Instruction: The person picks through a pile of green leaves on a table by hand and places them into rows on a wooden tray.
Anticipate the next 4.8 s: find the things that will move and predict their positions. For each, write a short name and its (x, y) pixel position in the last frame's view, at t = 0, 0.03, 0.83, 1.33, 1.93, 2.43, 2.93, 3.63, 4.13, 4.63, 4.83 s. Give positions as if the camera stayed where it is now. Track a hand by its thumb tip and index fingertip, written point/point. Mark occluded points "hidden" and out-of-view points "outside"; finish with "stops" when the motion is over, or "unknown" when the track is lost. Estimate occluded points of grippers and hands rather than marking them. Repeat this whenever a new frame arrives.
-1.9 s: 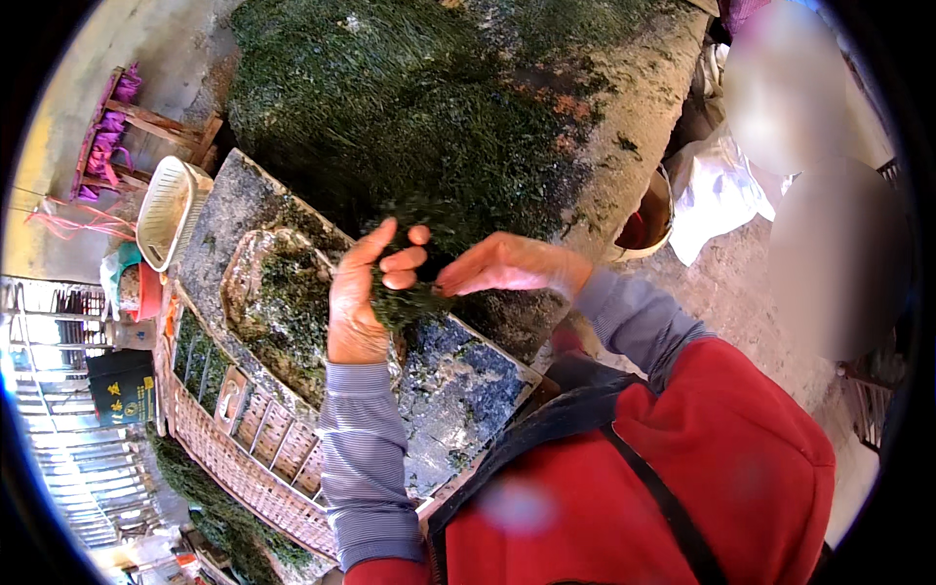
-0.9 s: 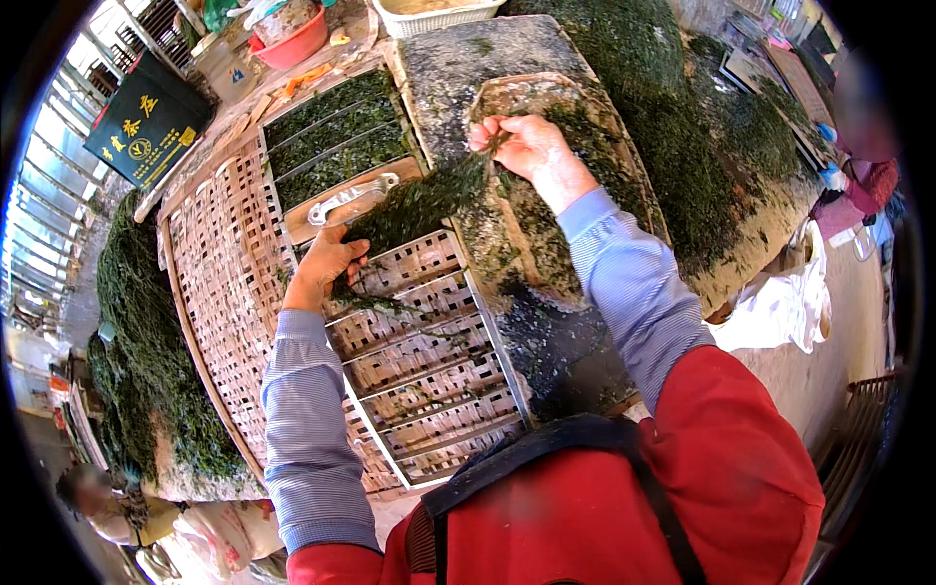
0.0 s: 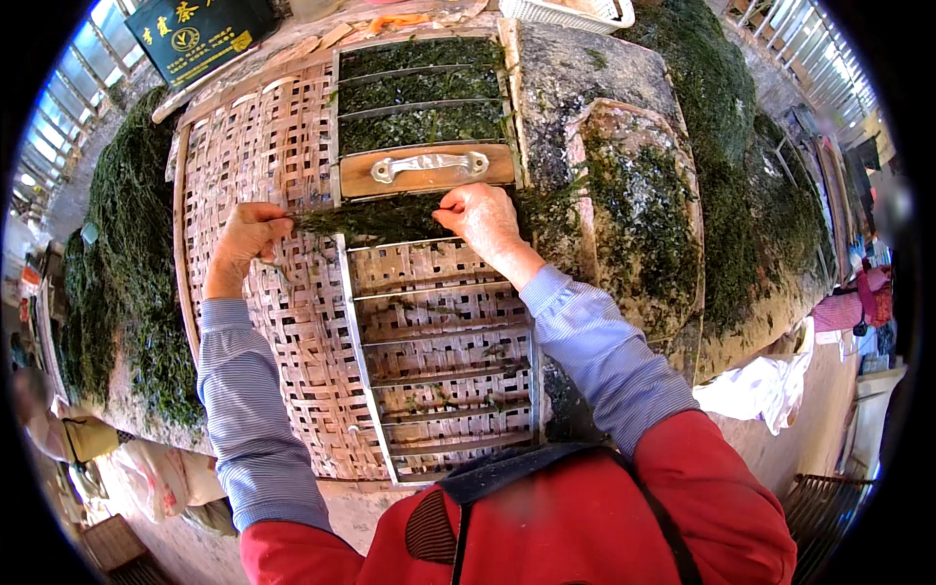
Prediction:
bunch of stringy green leaves: (395, 218) (395, 220) (433, 207) (436, 210) (432, 216) (428, 216) (425, 215) (418, 220) (407, 216) (433, 211) (436, 210)
left hand: (287, 228)/(288, 220) (273, 232)/(274, 221) (371, 244)/(364, 230) (372, 246)/(365, 229) (373, 258)/(363, 225) (472, 246)/(487, 208) (450, 231)/(466, 215) (465, 245)/(482, 218) (340, 238)/(349, 212) (335, 226)/(338, 210) (390, 208)/(404, 187)
right hand: (436, 216)/(445, 210) (433, 217)/(442, 211) (597, 287)/(616, 230) (629, 171)/(635, 153) (490, 193)/(486, 174) (544, 200)/(542, 188) (504, 222)/(497, 214) (598, 205)/(604, 194) (414, 186)/(405, 180) (379, 268)/(364, 236) (374, 265)/(361, 245)

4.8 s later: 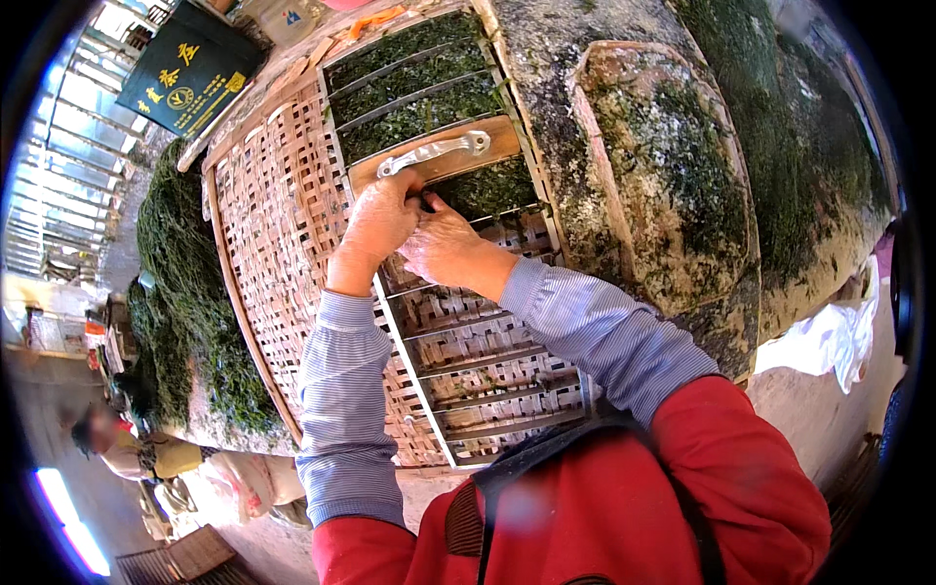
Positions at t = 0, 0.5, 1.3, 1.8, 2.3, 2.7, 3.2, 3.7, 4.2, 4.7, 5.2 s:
left hand: (408, 202)/(419, 179) (383, 223)/(378, 217) (404, 247)/(408, 218) (411, 245)/(415, 206) (421, 229)/(442, 190) (453, 229)/(464, 197) (396, 253)/(399, 233) (394, 255)/(391, 227) (351, 267)/(356, 246) (417, 240)/(422, 203) (406, 246)/(400, 214)
right hand: (410, 257)/(396, 241) (429, 243)/(427, 232) (659, 124)/(657, 110) (510, 193)/(490, 181) (494, 188)/(504, 185) (510, 210)/(513, 191) (447, 245)/(443, 225) (688, 111)/(696, 102) (450, 175)/(437, 159) (461, 212)/(453, 203) (468, 226)/(451, 218)

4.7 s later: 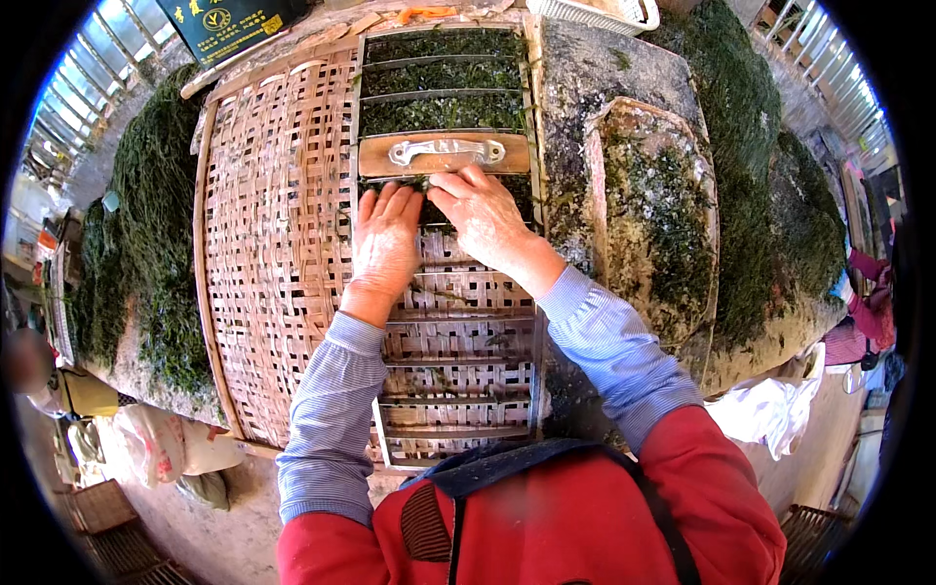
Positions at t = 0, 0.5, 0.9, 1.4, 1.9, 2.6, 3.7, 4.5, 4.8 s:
wooden press block with metal handle: (445, 154) (445, 154) (443, 153) (435, 202) (465, 200) stops
bunch of stringy green leaves: hidden hidden hidden hidden hidden hidden (836, 236) (737, 244) (826, 204)
left hand: (401, 231)/(417, 195) (387, 234)/(390, 201) (342, 215)/(342, 178) (409, 232)/(405, 170) (382, 219)/(376, 172) (493, 367)/(478, 350) (857, 164)/(828, 139) (787, 223)/(785, 226) (840, 172)/(837, 172)
right hand: (453, 213)/(447, 203) (454, 229)/(439, 218) (434, 166)/(435, 155) (428, 224)/(443, 171) (697, 245)/(743, 232) (733, 246)/(739, 235) (852, 201)/(855, 186) (716, 273)/(723, 248) (737, 269)/(742, 255)

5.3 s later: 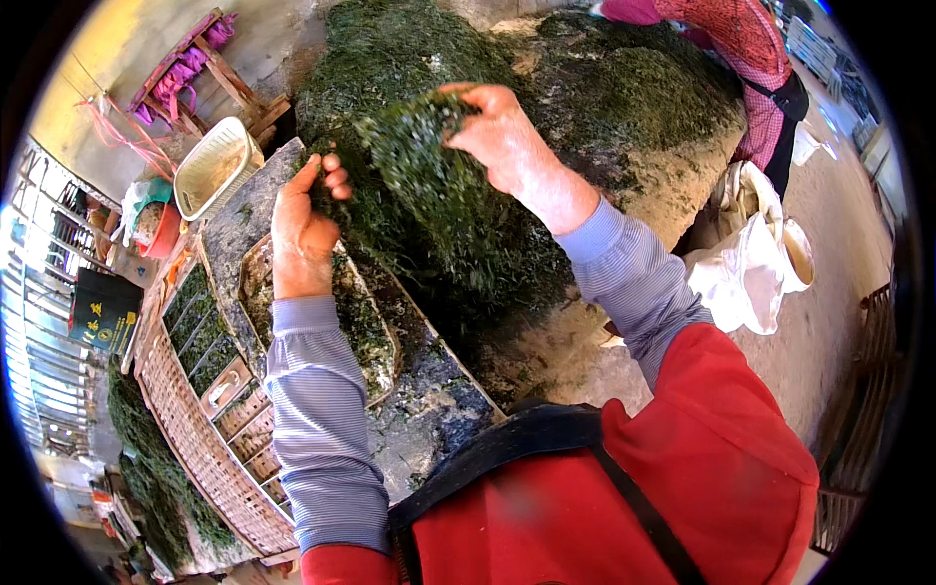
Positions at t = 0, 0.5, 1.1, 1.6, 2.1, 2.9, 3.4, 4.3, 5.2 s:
bunch of stringy green leaves: (395, 168) (419, 226) (384, 209) (298, 124) (384, 243) (449, 304) (334, 372) (259, 395) (248, 407)
left hand: (313, 159)/(328, 155) (396, 209)/(421, 210) (344, 159)/(364, 152) (219, 44)/(267, 29) (336, 184)/(368, 168) (441, 267)/(469, 258) (326, 406)/(335, 389) (238, 415)/(238, 416) (240, 427)/(235, 416)
right hand: (428, 136)/(418, 118) (413, 123)/(415, 111) (486, 278)/(476, 272) (432, 256)/(414, 232) (387, 313)/(392, 282) (574, 307)/(577, 299) (340, 311)/(333, 318) (275, 333)/(279, 323) (259, 402)/(259, 397)

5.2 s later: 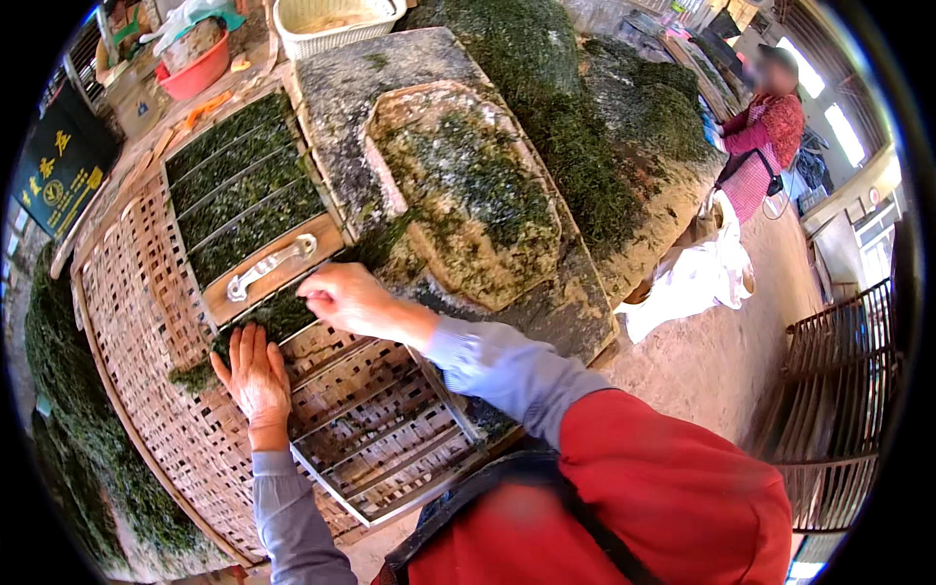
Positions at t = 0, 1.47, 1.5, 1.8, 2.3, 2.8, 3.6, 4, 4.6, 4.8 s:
left hand: (264, 345)/(255, 327) (271, 342)/(255, 328) (271, 342)/(255, 326) (345, 322)/(337, 283) (350, 320)/(352, 277) (304, 304)/(307, 279) (346, 327)/(337, 282) (275, 356)/(268, 324) (234, 370)/(219, 336) (224, 371)/(217, 341)
right hand: (320, 299)/(318, 293) (355, 256)/(348, 239) (365, 254)/(355, 232) (398, 258)/(383, 225) (315, 262)/(307, 261) (353, 295)/(346, 287) (405, 169)/(389, 148) (343, 236)/(336, 225) (278, 360)/(256, 334) (277, 371)/(251, 343)

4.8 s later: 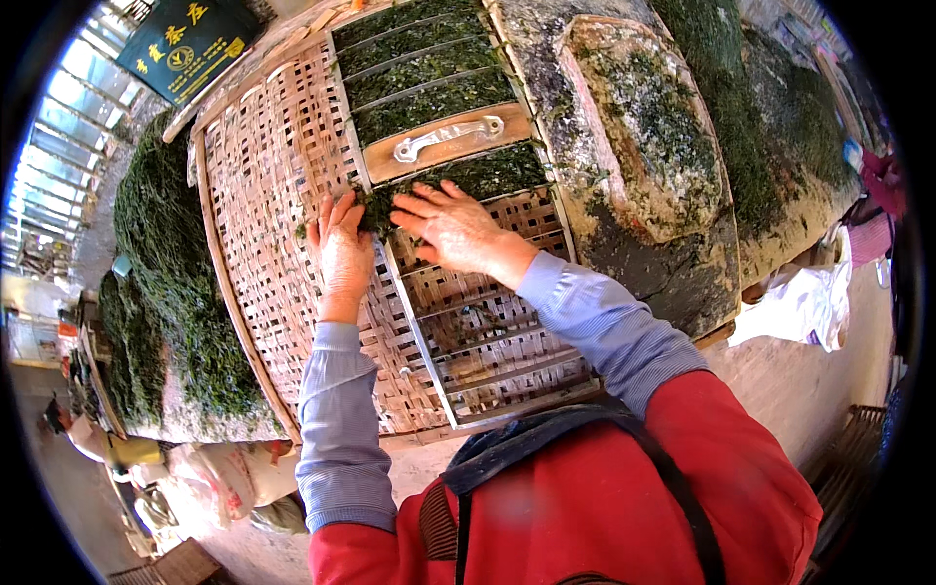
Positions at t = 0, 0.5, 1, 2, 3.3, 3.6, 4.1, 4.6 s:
left hand: (356, 237)/(357, 207) (404, 167)/(404, 144) (382, 216)/(378, 196) (391, 198)/(400, 187) (480, 216)/(495, 176) (486, 213)/(495, 175) (417, 242)/(414, 201) (385, 222)/(384, 189)
right hand: (418, 246)/(397, 213) (411, 237)/(398, 222) (444, 223)/(445, 196) (690, 159)/(693, 147) (560, 169)/(548, 154) (579, 176)/(574, 163) (516, 185)/(515, 177) (438, 140)/(440, 128)

